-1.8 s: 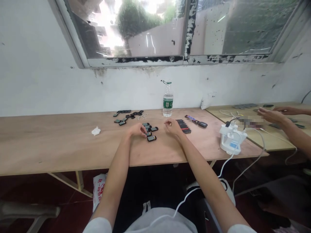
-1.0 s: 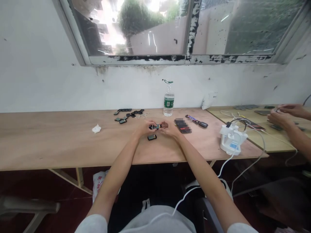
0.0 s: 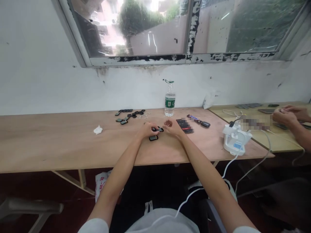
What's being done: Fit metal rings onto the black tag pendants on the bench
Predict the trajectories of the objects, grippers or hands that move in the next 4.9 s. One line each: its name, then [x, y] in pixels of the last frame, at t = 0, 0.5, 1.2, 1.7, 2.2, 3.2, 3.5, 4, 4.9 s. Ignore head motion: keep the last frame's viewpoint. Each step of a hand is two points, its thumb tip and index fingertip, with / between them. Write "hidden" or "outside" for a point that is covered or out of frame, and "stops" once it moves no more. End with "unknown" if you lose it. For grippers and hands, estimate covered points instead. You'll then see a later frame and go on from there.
black tag pendant: [154, 138] [154, 138] [154, 137] [153, 130] [156, 130] [161, 136] stops
left hand: [158, 132]/[159, 131] [156, 133]/[156, 132] [154, 140]/[151, 137] [156, 135]/[156, 133] [158, 133]/[158, 130] [162, 140]/[160, 137] [162, 132]/[159, 132] [153, 125]/[153, 127] [161, 133]/[159, 134]
right hand: [163, 126]/[164, 125] [169, 129]/[167, 128] [172, 122]/[170, 121] [167, 123]/[166, 123] [160, 134]/[161, 128] [169, 130]/[166, 130] [175, 119]/[172, 118] [170, 127]/[167, 125] [171, 129]/[166, 128]

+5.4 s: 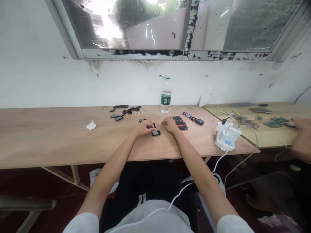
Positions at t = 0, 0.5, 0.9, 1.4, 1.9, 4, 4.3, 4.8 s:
black tag pendant: [156, 133] [156, 133] [153, 127] [152, 125] [151, 125] [155, 137] stops
left hand: [158, 129]/[154, 131] [157, 139]/[155, 134] [156, 130]/[155, 128] [154, 127]/[153, 125] [155, 129]/[154, 127] [156, 132]/[154, 132] [154, 125]/[154, 127] [153, 129]/[154, 128]
right hand: [166, 126]/[161, 125] [162, 123]/[157, 123] [159, 120]/[160, 119] [155, 125]/[155, 122] [162, 119]/[159, 117] [161, 120]/[160, 123] [168, 123]/[165, 122] [163, 126]/[161, 125]

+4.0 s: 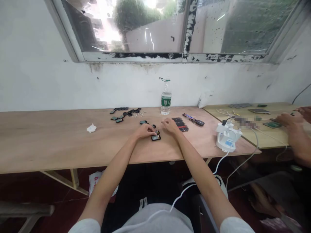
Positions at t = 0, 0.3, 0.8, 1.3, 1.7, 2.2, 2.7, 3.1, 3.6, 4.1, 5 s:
black tag pendant: hidden hidden hidden hidden hidden [146, 127] [145, 126] [147, 128] [147, 128] [151, 125] [154, 125]
left hand: [157, 134]/[155, 134] [154, 127]/[155, 129] [153, 130]/[155, 130] [155, 132]/[156, 130] [155, 131]/[156, 131] [146, 122]/[148, 122] [146, 130]/[145, 129] [149, 131]/[147, 130] [149, 131]/[148, 130] [153, 128]/[153, 127] [154, 128]/[154, 127]
right hand: [162, 122]/[161, 125] [168, 125]/[165, 123] [164, 128]/[162, 126] [157, 127]/[157, 127] [157, 125]/[159, 130] [170, 126]/[167, 123] [168, 127]/[166, 126] [163, 126]/[160, 125] [162, 126]/[159, 124] [157, 123]/[156, 123] [156, 128]/[153, 125]

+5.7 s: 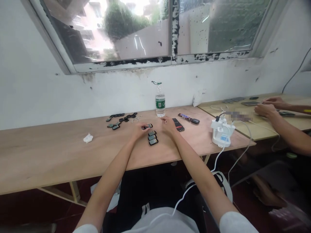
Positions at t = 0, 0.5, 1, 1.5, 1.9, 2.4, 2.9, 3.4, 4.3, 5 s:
black tag pendant: hidden [142, 127] [142, 129] [141, 129] [146, 126] [153, 126] [152, 125] [142, 125] [140, 127] [144, 127]
left hand: [150, 128]/[149, 127] [146, 126]/[147, 128] [143, 130]/[144, 129] [142, 132]/[142, 131] [148, 128]/[147, 127] [153, 130]/[153, 129] [152, 128]/[151, 128] [145, 127]/[144, 127] [140, 128]/[142, 127] [147, 127]/[143, 128]
right hand: [162, 122]/[158, 119] [164, 127]/[162, 127] [162, 130]/[158, 129] [161, 126]/[158, 125] [156, 123]/[157, 122] [155, 124]/[155, 124] [154, 128]/[153, 125] [166, 126]/[163, 123] [162, 130]/[159, 128] [160, 130]/[156, 127]

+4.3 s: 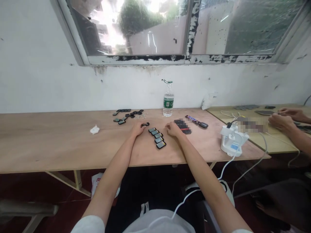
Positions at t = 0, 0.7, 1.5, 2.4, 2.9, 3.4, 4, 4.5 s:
black tag pendant: [161, 144] [161, 144] [161, 144] [161, 144] [161, 144] [161, 144] [160, 146] [155, 146]
black tag pendant: [145, 125] [149, 125] [153, 126] [154, 125] [148, 128] stops
left hand: [145, 126]/[147, 125] [152, 126]/[148, 126] [157, 129]/[154, 127] [156, 127]/[153, 126] [145, 119]/[145, 125] [138, 118]/[142, 125] [154, 129]/[154, 125] [150, 126]/[149, 125]
right hand: [167, 130]/[164, 128] [165, 129]/[162, 127] [158, 125]/[157, 125] [158, 127]/[155, 125] [165, 123]/[162, 123] [161, 140]/[157, 132] [152, 148]/[150, 130] [159, 122]/[157, 119]

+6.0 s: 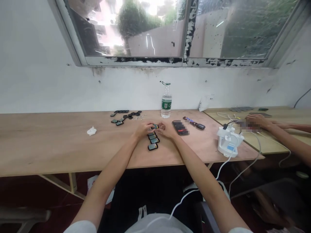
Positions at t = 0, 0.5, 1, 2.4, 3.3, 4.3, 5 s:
black tag pendant: [155, 126] [155, 126] [147, 120] [147, 128] [154, 127] [146, 127] [145, 127]
left hand: [154, 129]/[155, 129] [155, 129]/[155, 129] [149, 123]/[148, 123] [147, 133]/[147, 131] [153, 130]/[154, 129] [148, 129]/[147, 127] [149, 129]/[148, 130]
right hand: [156, 130]/[158, 126] [156, 127]/[159, 125] [163, 126]/[162, 126] [173, 122]/[170, 120] [157, 130]/[156, 126] [164, 126]/[163, 124] [169, 123]/[166, 121]

